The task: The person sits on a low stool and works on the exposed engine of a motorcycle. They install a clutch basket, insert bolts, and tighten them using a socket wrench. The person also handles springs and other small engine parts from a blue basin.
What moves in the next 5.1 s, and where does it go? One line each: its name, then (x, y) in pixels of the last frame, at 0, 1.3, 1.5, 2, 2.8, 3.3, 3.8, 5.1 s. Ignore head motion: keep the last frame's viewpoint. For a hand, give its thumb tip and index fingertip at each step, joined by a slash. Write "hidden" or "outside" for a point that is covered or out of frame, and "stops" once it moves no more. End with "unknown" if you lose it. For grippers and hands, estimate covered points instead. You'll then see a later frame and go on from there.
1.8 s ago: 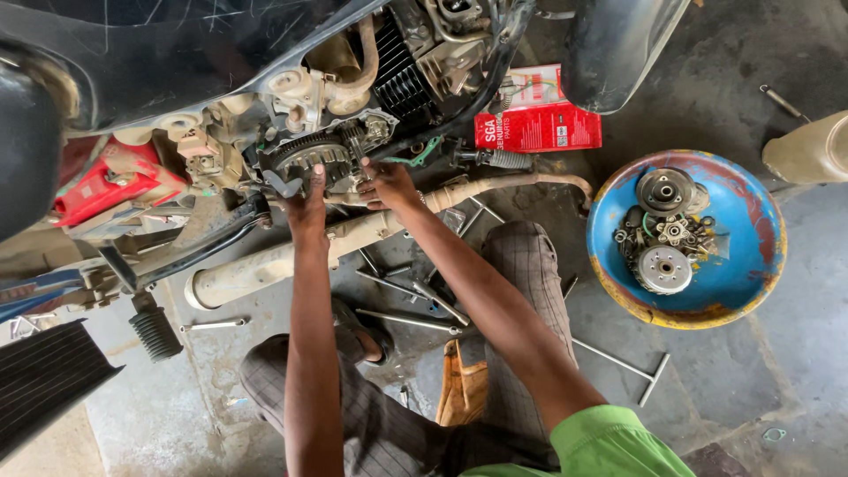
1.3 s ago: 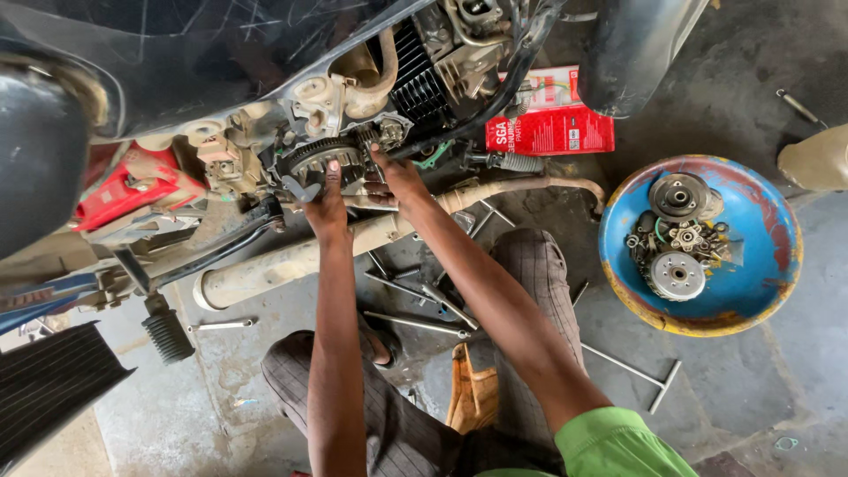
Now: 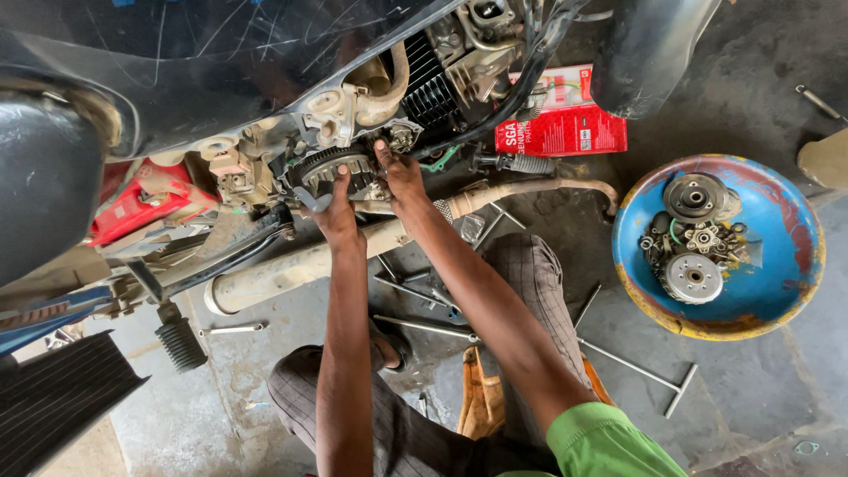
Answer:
left hand: (343, 157)/(293, 181) (351, 233)/(316, 228) (353, 243)/(326, 225) (315, 267)/(291, 246) (291, 295)/(284, 288) (306, 311)/(281, 297) (341, 314)/(315, 295) (341, 299)/(308, 277)
right hand: (369, 121)/(382, 135) (295, 359)/(301, 353) (293, 351)/(293, 345) (367, 346)/(367, 327) (720, 244)/(719, 239) (693, 274)/(697, 273) (711, 238)/(712, 241) (346, 149)/(347, 144)

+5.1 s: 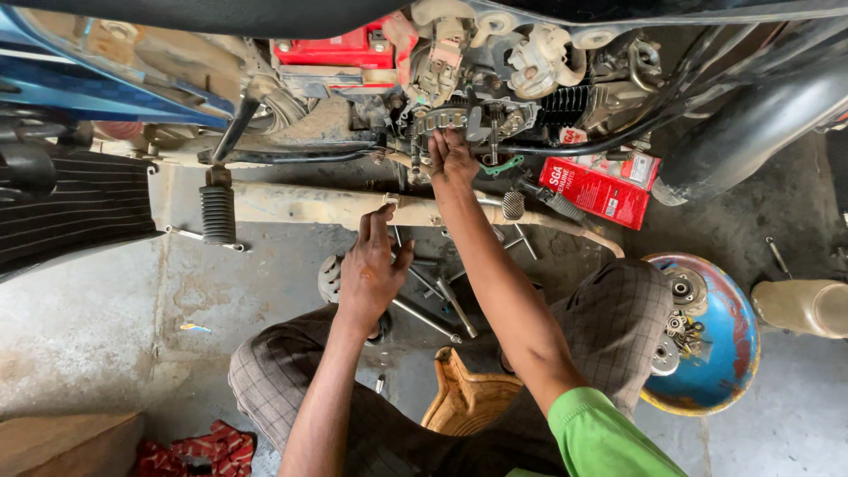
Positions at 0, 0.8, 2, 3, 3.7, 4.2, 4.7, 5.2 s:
round silver clutch hub and plate assembly: (662, 355) (662, 355) (653, 342) (477, 236) (447, 226) (453, 211) (447, 160) (439, 149)
left hand: (408, 243)/(389, 209) (444, 226)/(435, 188) (383, 267)/(373, 239) (459, 222)/(456, 216) (433, 237)/(414, 210) (441, 221)/(434, 205) (419, 167)/(423, 156) (418, 170)/(424, 164)
right hand: (452, 117)/(451, 114) (450, 115)/(444, 102) (651, 325)/(653, 331) (493, 251)/(498, 231) (452, 226)/(462, 217) (457, 214)/(465, 202) (449, 166)/(459, 164) (439, 163)/(450, 165)

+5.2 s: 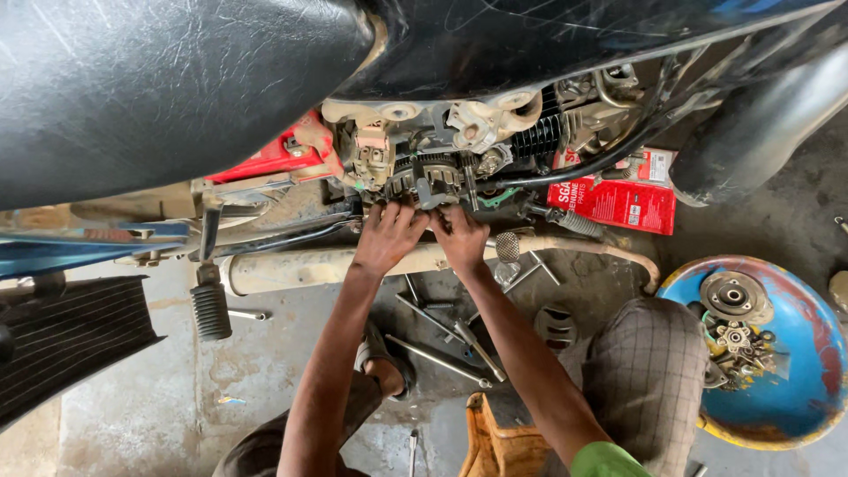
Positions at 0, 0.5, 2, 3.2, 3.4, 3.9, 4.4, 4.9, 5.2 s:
left hand: (412, 224)/(416, 218) (411, 230)/(414, 222) (426, 213)/(418, 222) (424, 196)/(428, 204) (433, 195)/(427, 204) (420, 208)/(413, 214) (406, 211)/(406, 207) (402, 216)/(399, 208) (409, 199)/(409, 197)
right hand: (434, 211)/(446, 212) (436, 226)/(449, 225) (448, 207)/(454, 206) (434, 206)/(445, 196) (430, 203)/(455, 208) (456, 206)/(456, 199) (437, 195)/(440, 200) (428, 212)/(438, 214) (439, 196)/(445, 202)

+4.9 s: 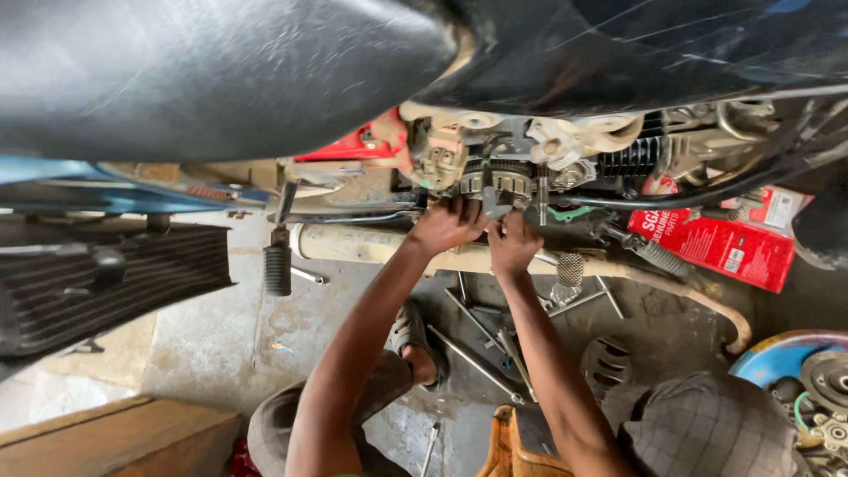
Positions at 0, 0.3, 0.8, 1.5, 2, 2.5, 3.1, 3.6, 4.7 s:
left hand: (470, 214)/(468, 206) (480, 199)/(480, 197) (488, 200)/(488, 197) (497, 198)/(488, 204) stops
right hand: (498, 215)/(506, 220) (512, 201)/(517, 208) (516, 195)/(523, 203) (522, 210)/(517, 189) (535, 205)/(537, 200) (518, 205)/(524, 194) (535, 211)/(518, 187) (528, 199)/(528, 190) (531, 202)/(533, 199)

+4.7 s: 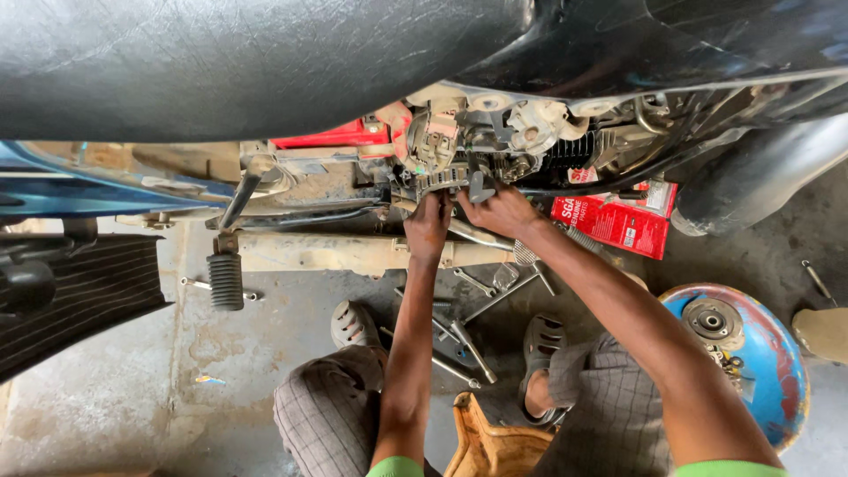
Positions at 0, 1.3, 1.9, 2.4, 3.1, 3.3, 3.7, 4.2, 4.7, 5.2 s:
small steel lock washer: hidden hidden hidden (746, 330) (483, 293) (479, 297) (467, 280) hidden hidden hidden
small steel clutch nut: hidden hidden hidden (752, 328) (498, 295) hidden hidden hidden hidden hidden
left hand: (448, 194)/(439, 199) (398, 278)/(405, 250) (400, 385)/(406, 356) (473, 331)/(472, 321) (446, 266)/(502, 273) (441, 266)/(499, 272) (431, 260)/(453, 248) (394, 243)/(421, 234) (399, 246)/(432, 248) (408, 240)/(435, 245)
right hand: (475, 195)/(476, 192) (735, 297)/(747, 302) (657, 348)/(672, 331) (757, 334)/(764, 326) (500, 297)/(504, 285) (490, 296)/(481, 280) (470, 295)/(467, 268) (471, 171)/(461, 168) (472, 167)/(462, 166) (466, 165)/(459, 162)

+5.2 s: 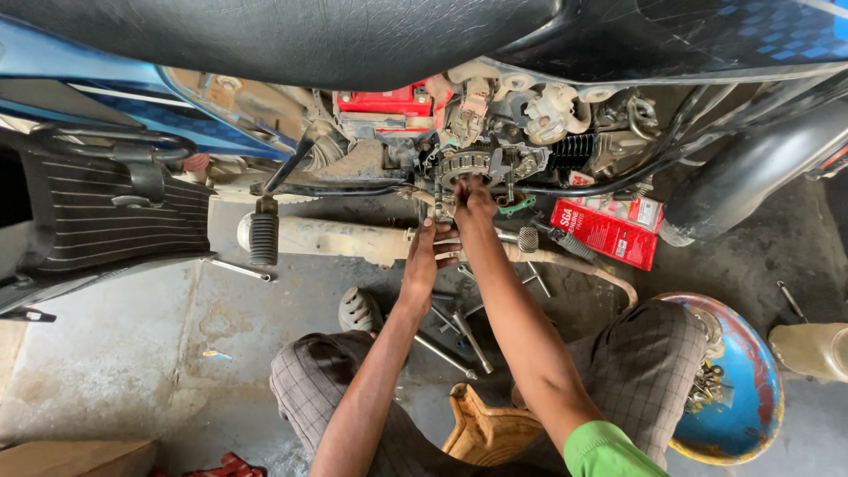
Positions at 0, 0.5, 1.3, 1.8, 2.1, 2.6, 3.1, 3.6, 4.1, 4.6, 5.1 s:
left hand: (425, 221)/(448, 230) (425, 222)/(448, 231) (421, 225)/(445, 231) (412, 227)/(438, 232) (418, 221)/(441, 225) (449, 304)/(409, 246) (445, 235)/(441, 207) (442, 234)/(441, 213) (440, 233)/(442, 208) (434, 233)/(439, 211) (475, 326)/(434, 303)
right hand: (479, 164)/(472, 162) (477, 175)/(483, 170) (484, 179)/(476, 169) (479, 177)/(473, 172) (477, 175)/(472, 174) (469, 177)/(468, 176) (474, 171)/(465, 173) (475, 173)/(452, 176) (472, 176)/(465, 174) (450, 200)/(439, 191) (463, 197)/(460, 188)

